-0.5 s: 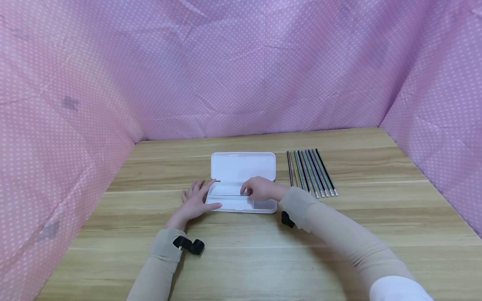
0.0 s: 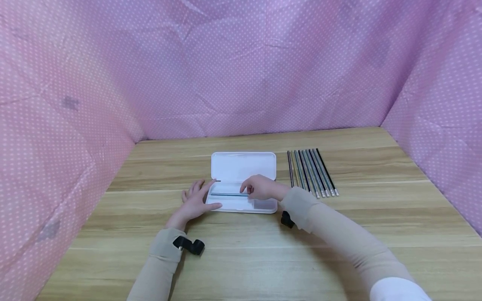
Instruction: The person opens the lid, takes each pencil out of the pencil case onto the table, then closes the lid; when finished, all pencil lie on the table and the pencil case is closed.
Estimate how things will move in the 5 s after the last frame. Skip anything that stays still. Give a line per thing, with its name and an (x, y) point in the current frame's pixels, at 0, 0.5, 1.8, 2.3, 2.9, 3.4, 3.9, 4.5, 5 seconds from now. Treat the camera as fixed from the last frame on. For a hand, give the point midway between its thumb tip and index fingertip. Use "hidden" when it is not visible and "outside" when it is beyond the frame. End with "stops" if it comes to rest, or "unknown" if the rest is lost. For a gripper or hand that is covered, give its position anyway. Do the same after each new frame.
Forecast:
light blue pencil: (241, 195) (242, 192) (272, 182) (292, 179) (314, 171) (329, 162) (332, 162) (335, 170) (333, 171)
right hand: (243, 197) (242, 196) (271, 185) (291, 181) (313, 173) (326, 164) (332, 163) (334, 171) (334, 172)

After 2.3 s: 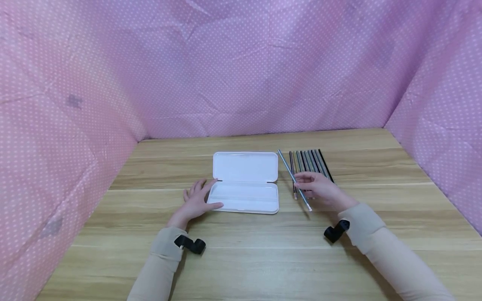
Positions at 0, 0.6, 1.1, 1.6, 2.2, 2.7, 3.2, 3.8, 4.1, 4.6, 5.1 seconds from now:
light blue pencil: (294, 180) (316, 172) (331, 163) (335, 163) (338, 171) (336, 172) stops
right hand: (293, 182) (315, 174) (328, 165) (334, 164) (337, 172) (336, 173) (336, 173) (334, 174) (334, 171) (304, 162) (263, 158)

